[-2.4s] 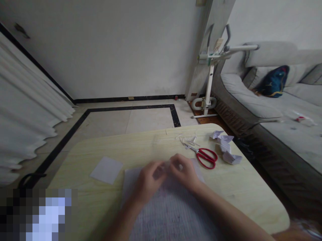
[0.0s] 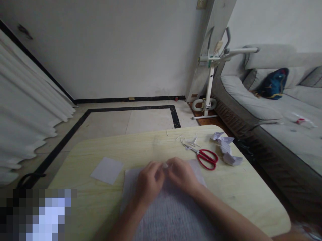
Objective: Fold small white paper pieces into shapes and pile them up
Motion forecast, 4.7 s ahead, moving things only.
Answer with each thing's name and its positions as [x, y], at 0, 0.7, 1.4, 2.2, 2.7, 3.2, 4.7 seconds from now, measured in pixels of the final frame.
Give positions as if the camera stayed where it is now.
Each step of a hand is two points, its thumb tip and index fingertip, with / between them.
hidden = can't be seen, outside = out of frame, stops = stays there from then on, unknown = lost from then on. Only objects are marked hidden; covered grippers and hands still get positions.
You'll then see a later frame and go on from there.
left hand: [160, 170]/[165, 166] [162, 170]/[164, 170] [161, 170]/[165, 166] [165, 170]/[168, 169] [167, 175]/[170, 174] [164, 167]/[164, 173] [161, 168]/[166, 167]
right hand: [168, 170]/[167, 167] [170, 171]/[166, 168] [171, 170]/[170, 170] [169, 165]/[170, 167] [169, 166]/[172, 169] [168, 165]/[170, 166] [170, 163]/[169, 165]

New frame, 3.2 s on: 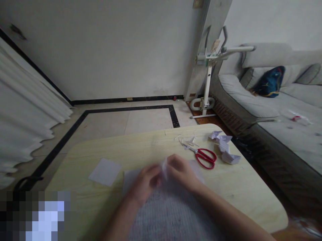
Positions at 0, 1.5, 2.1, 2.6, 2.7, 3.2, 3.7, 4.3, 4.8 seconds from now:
small folded white paper piece: [165, 168] [167, 164] [162, 165] [163, 164] [163, 161] [168, 161] [173, 174] [170, 174] [163, 163]
left hand: [162, 168]/[163, 174] [160, 168]/[165, 167] [159, 165]/[158, 174] [154, 162]/[158, 172] [154, 163]/[162, 165] [163, 171]/[166, 163] [164, 168]/[165, 162] [167, 176]/[167, 170] [159, 168]/[161, 162]
right hand: [167, 165]/[169, 166] [169, 163]/[168, 166] [169, 163]/[166, 164] [169, 167]/[166, 162] [168, 167]/[167, 161] [169, 164]/[169, 163] [178, 182]/[173, 169] [225, 165]/[229, 153] [229, 162]/[236, 152]

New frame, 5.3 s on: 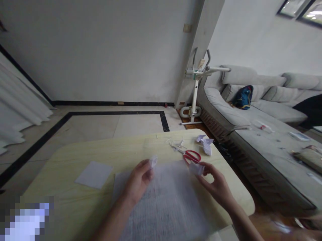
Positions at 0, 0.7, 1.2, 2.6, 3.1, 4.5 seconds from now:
small folded white paper piece: [153, 163] [166, 176] [169, 180] [168, 178] [164, 179] [169, 181]
folded white paper shape: [197, 169] [175, 181] [176, 182] [173, 179] [168, 179] [173, 182]
left hand: [151, 164]/[152, 163] [164, 178]/[164, 179] [166, 182]/[168, 182] [166, 182]/[170, 175] [166, 182]/[168, 171] [169, 190]/[173, 175]
right hand: [199, 175]/[200, 164] [177, 194]/[173, 180] [178, 192]/[175, 176] [175, 186]/[174, 173] [172, 181]/[169, 174] [175, 181]/[170, 176]

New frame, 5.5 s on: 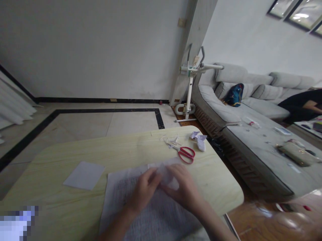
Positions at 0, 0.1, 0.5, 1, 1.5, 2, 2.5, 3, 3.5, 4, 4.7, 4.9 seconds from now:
folded white paper shape: [169, 178] [169, 178] [183, 170] [207, 154] stops
small white paper square: [85, 175] [85, 175] [85, 175] [85, 175] [85, 175] [85, 175] [90, 173] [107, 175] [153, 173] [153, 158] [154, 154] [158, 154]
left hand: [162, 174]/[163, 174] [163, 174]/[163, 174] [156, 174]/[158, 169] [157, 175]/[160, 174] [158, 174]/[162, 175] [147, 163]/[150, 158] [92, 180]/[88, 170] [105, 172]/[108, 166] [157, 169]/[158, 165] [151, 153]/[152, 155] [139, 158]/[140, 147] [144, 164]/[152, 153]
right hand: [164, 186]/[165, 169] [162, 185]/[163, 171] [181, 176]/[179, 164] [207, 158]/[206, 149] [207, 158]/[207, 148] [182, 198]/[175, 184] [185, 191]/[181, 178] [181, 182]/[177, 168] [166, 161]/[166, 162] [161, 149]/[162, 149] [163, 149]/[163, 145] [166, 147]/[165, 148]

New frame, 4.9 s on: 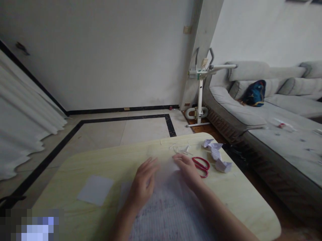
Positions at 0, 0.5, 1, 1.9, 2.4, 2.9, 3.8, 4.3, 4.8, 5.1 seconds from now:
small white paper square: [165, 169] [159, 170] [162, 178] [160, 175] [158, 176] [162, 174] [162, 179] stops
left hand: [153, 177]/[161, 166] [152, 169]/[154, 171] [159, 174]/[160, 181] [161, 169]/[162, 174] [156, 168]/[159, 166] [159, 172]/[162, 168] [162, 172]/[163, 177] [161, 172]/[161, 176] [159, 171]/[159, 178] [158, 171]/[159, 179]
right hand: [175, 159]/[174, 159] [171, 162]/[171, 167] [170, 166]/[169, 168] [170, 166]/[172, 166] [175, 167]/[167, 166] [165, 173]/[167, 158] [168, 169]/[168, 172] [167, 169]/[166, 174] stops

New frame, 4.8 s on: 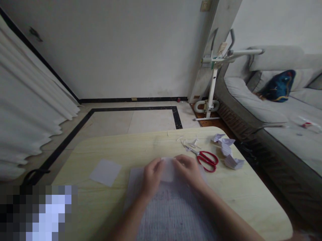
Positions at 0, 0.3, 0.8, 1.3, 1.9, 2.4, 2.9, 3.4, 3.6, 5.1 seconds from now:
small white paper square: [168, 169] [168, 169] [168, 170] [168, 169] [168, 170] [168, 171] [169, 172] [172, 173] [173, 174] [166, 168]
left hand: [165, 161]/[165, 168] [165, 161]/[165, 168] [165, 161]/[164, 169] [166, 161]/[165, 168] [165, 160]/[164, 168] [165, 160]/[164, 168] [165, 161]/[167, 158] [168, 163]/[169, 161] [168, 163]/[170, 161] [163, 160]/[163, 157]
right hand: [173, 160]/[172, 164] [172, 160]/[171, 165] [172, 160]/[172, 165] [172, 160]/[172, 164] [172, 160]/[172, 164] [172, 161]/[172, 166] [173, 161]/[176, 168] [174, 159]/[176, 167] [175, 160]/[178, 168] [170, 163]/[173, 171]

